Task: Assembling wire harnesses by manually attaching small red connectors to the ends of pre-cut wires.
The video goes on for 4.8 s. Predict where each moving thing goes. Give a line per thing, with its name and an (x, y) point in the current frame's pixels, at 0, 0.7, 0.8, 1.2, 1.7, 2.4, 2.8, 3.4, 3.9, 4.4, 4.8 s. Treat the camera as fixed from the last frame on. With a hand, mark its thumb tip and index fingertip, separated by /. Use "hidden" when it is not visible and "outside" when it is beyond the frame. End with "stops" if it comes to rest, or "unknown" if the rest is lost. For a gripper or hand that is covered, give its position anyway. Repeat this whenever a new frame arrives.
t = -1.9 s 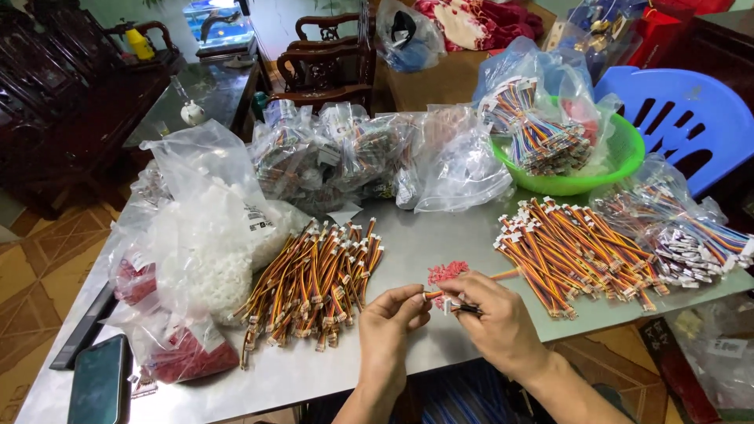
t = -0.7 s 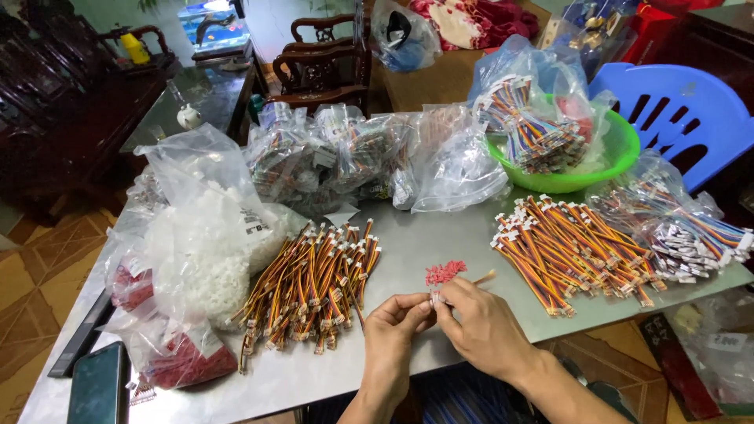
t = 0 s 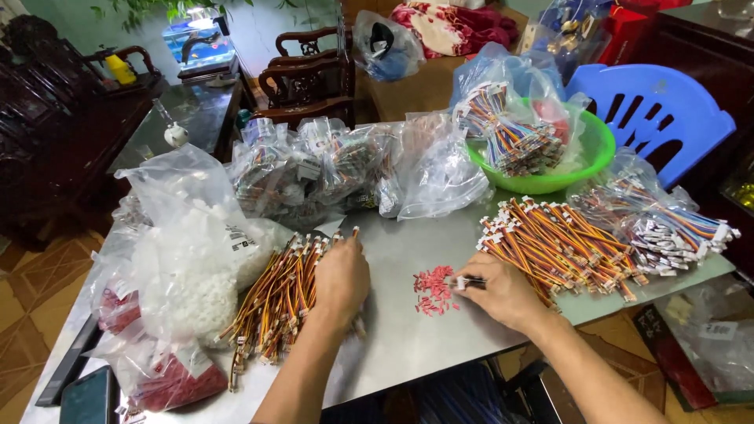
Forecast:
small black tool with white connector tip: (468, 283) (460, 286) (449, 298) (434, 309) (434, 302) (426, 308) (485, 265) (459, 274) (474, 274) (474, 287) (481, 264)
orange wire harness with white plugs: (356, 265) (393, 257) (424, 276) (450, 282) (441, 282) (437, 288) (494, 275) hidden hidden hidden hidden
orange wire harness with white plugs: hidden hidden hidden hidden hidden hidden hidden hidden hidden (356, 283) (375, 240)
left hand: (358, 261)/(356, 258) (368, 286)/(368, 276) (386, 296)/(387, 287) (411, 303)/(410, 294) (410, 306)/(408, 298) (417, 308)/(417, 300) (387, 285)/(387, 266) (394, 270)/(380, 265) (394, 270)/(389, 264) (370, 249)/(368, 242) (336, 262)/(344, 250)
right hand: (459, 294)/(453, 283) (443, 287)/(435, 272) (428, 302)/(421, 285) (435, 310)/(413, 299) (424, 304)/(439, 314) (424, 308)/(437, 319) (472, 268)/(483, 278) (457, 281)/(449, 269) (471, 282)/(464, 275) (473, 289)/(472, 285) (476, 268)/(461, 253)

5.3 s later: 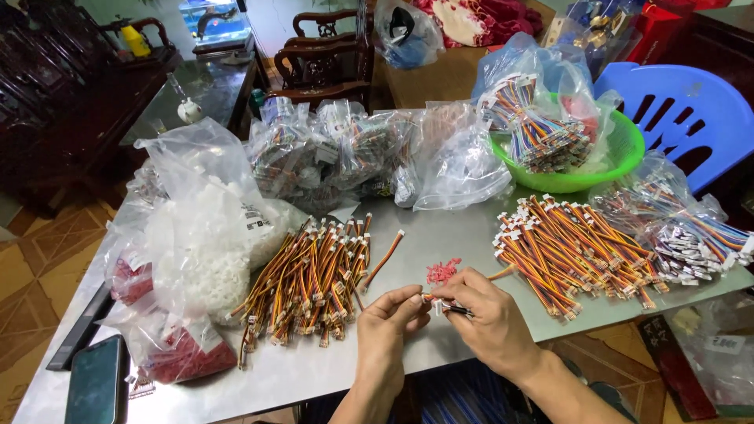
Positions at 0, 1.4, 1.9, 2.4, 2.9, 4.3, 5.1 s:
small black tool with white connector tip: (451, 307) (517, 260) (475, 271) (493, 264) (490, 270) (438, 300) (502, 257)
orange wire harness with white plugs: (474, 283) (540, 272) hidden hidden hidden hidden hidden
orange wire harness with white plugs: (384, 260) hidden (390, 257) (405, 227) (429, 270) (458, 291) (509, 265)
left hand: (420, 298)/(419, 288) (415, 255)/(404, 234) (406, 250)/(401, 240) (394, 255)/(394, 249) (390, 289)/(389, 279) (420, 301)/(419, 296) (383, 256)/(382, 241)
right hand: (452, 309)/(433, 291) (511, 269)/(517, 266) (472, 280)/(468, 273) (478, 270)/(481, 268) (477, 274)/(470, 266) (436, 300)/(453, 314) (495, 271)/(501, 265)

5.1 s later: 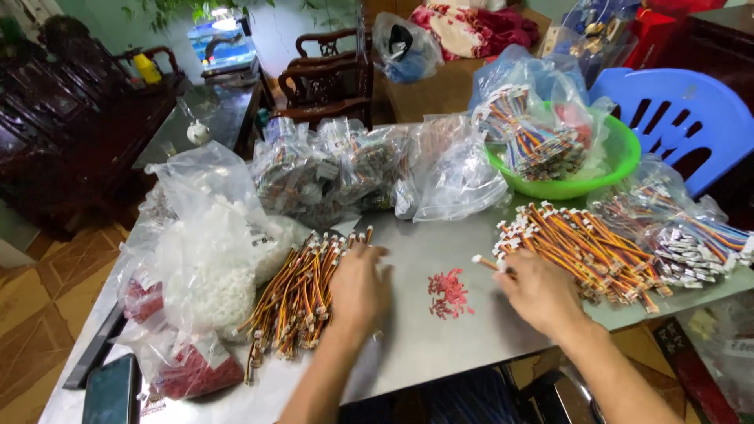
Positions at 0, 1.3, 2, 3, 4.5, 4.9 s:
small black tool with white connector tip: (507, 267) (494, 281) (450, 324) (466, 301) (504, 284) (461, 317)
orange wire harness with white plugs: hidden (429, 272) (473, 307) (466, 291) hidden hidden
orange wire harness with white plugs: hidden hidden hidden hidden (427, 274) (483, 302)
left hand: (390, 270)/(388, 255) (391, 295)/(391, 284) (426, 314)/(425, 307) (429, 301)/(431, 296) (394, 283)/(386, 274) (431, 310)/(429, 298)
right hand: (501, 282)/(506, 276) (482, 288)/(470, 271) (434, 320)/(424, 307) (450, 306)/(454, 293) (496, 290)/(484, 274) (464, 318)/(442, 298)

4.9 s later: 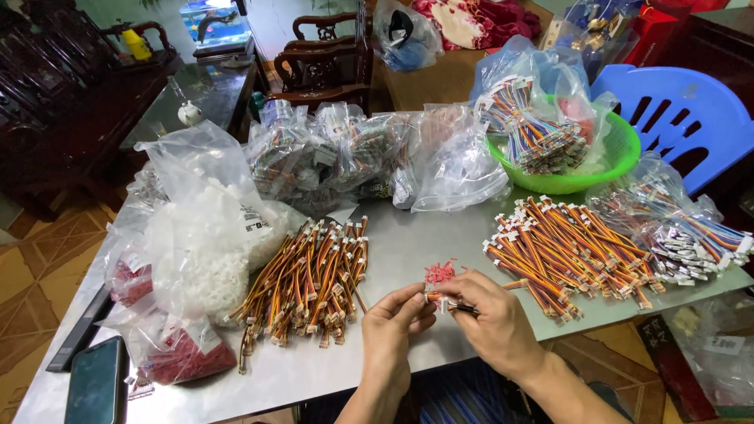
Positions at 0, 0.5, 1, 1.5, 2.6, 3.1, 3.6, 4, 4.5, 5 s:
small black tool with white connector tip: (455, 305) (445, 311) (442, 303) (469, 288) (488, 260) (469, 296) (448, 307) (443, 309) (437, 303) (460, 293)
orange wire harness with white plugs: (477, 291) (461, 296) (464, 291) (467, 283) hidden hidden hidden hidden hidden hidden
orange wire harness with white plugs: hidden hidden hidden hidden (339, 223) (443, 271) (466, 291) (455, 292) stops
left hand: (424, 298)/(422, 286) (423, 299)/(426, 290) (429, 300)/(429, 291) (427, 284)/(429, 274) (339, 219)/(344, 213) (399, 285)/(399, 273) (420, 301)/(420, 291) (414, 300)/(413, 290) (427, 304)/(427, 295) (420, 295)/(422, 287)
right hand: (457, 306)/(437, 286) (441, 310)/(420, 287) (441, 302)/(458, 316) (454, 295)/(468, 293) (491, 267)/(482, 258) (457, 296)/(445, 279) (427, 304)/(422, 295) (421, 320)/(416, 289) (441, 304)/(456, 318) (443, 300)/(453, 298)

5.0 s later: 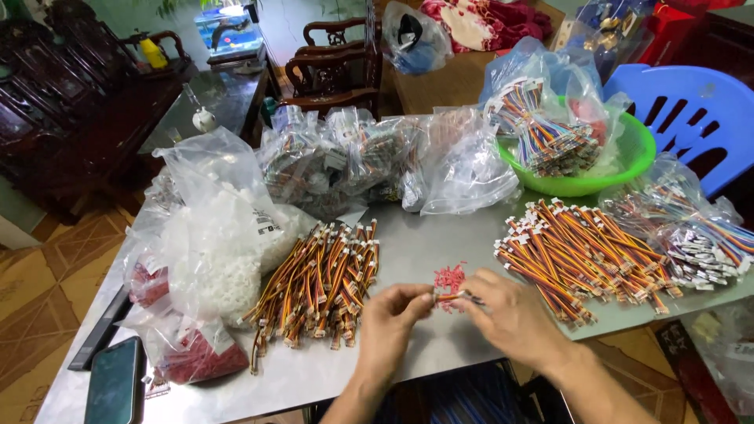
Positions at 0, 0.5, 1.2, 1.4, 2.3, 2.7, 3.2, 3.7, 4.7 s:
small black tool with white connector tip: (471, 297) (489, 272) (483, 254) (495, 262) (477, 318) (466, 322) (468, 310) (454, 317) (522, 266)
orange wire harness with white plugs: hidden hidden (319, 213) (372, 188) (485, 274) (499, 293) (483, 285) (475, 292) (527, 270)
left hand: (431, 299)/(433, 291) (344, 245)/(343, 240) (319, 216)/(320, 211) (342, 246)/(348, 235) (439, 311)/(438, 300) (442, 311)/(440, 301) (438, 312)/(435, 301) (447, 316)/(445, 305) (367, 275)/(354, 269)
right hand: (454, 304)/(465, 302) (488, 278)/(478, 266) (488, 264)/(478, 253) (491, 263)/(483, 259) (474, 318)/(449, 297) (457, 319)/(442, 306) (448, 330)/(440, 291) (456, 315)/(470, 329) (512, 278)/(509, 260)

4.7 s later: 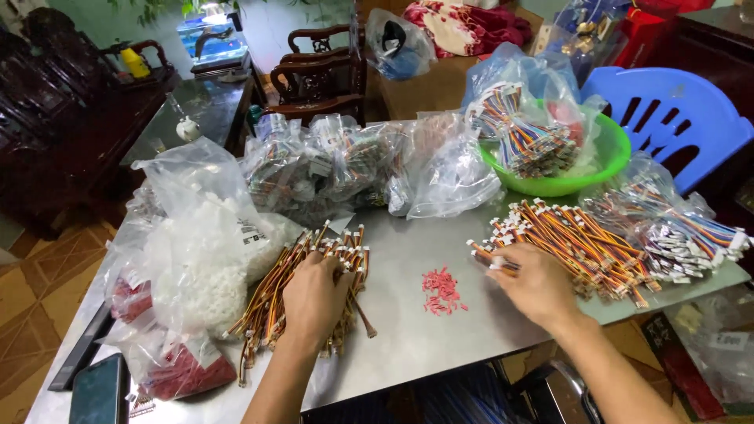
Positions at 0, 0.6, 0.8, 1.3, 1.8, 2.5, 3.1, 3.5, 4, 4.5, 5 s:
small black tool with white connector tip: (504, 265) (482, 267) (490, 265) (452, 272) (462, 304) (441, 321) (433, 312) (488, 271) (493, 267) (488, 262) (464, 277)
orange wire harness with white plugs: (318, 250) (317, 251) (315, 246) (385, 263) (436, 292) (451, 300) (454, 298) (487, 270) hidden hidden hidden
orange wire harness with white plugs: hidden hidden hidden hidden hidden hidden hidden hidden (338, 234) (301, 231) (320, 247)
left hand: (352, 279)/(340, 274) (315, 264)/(322, 255) (310, 260)/(305, 249) (337, 278)/(336, 271) (398, 299)/(398, 291) (419, 313)/(419, 304) (427, 314)/(427, 307) (396, 285)/(399, 273) (341, 238)/(339, 234) (301, 236)/(301, 224) (322, 258)/(322, 248)
right hand: (495, 277)/(491, 260) (477, 270)/(471, 270) (484, 269)/(475, 267) (457, 277)/(455, 271) (439, 306)/(431, 288) (429, 318)/(413, 303) (434, 312)/(446, 325) (476, 279)/(484, 287) (487, 274)/(482, 267) (488, 267)/(477, 257) (468, 281)/(462, 275)

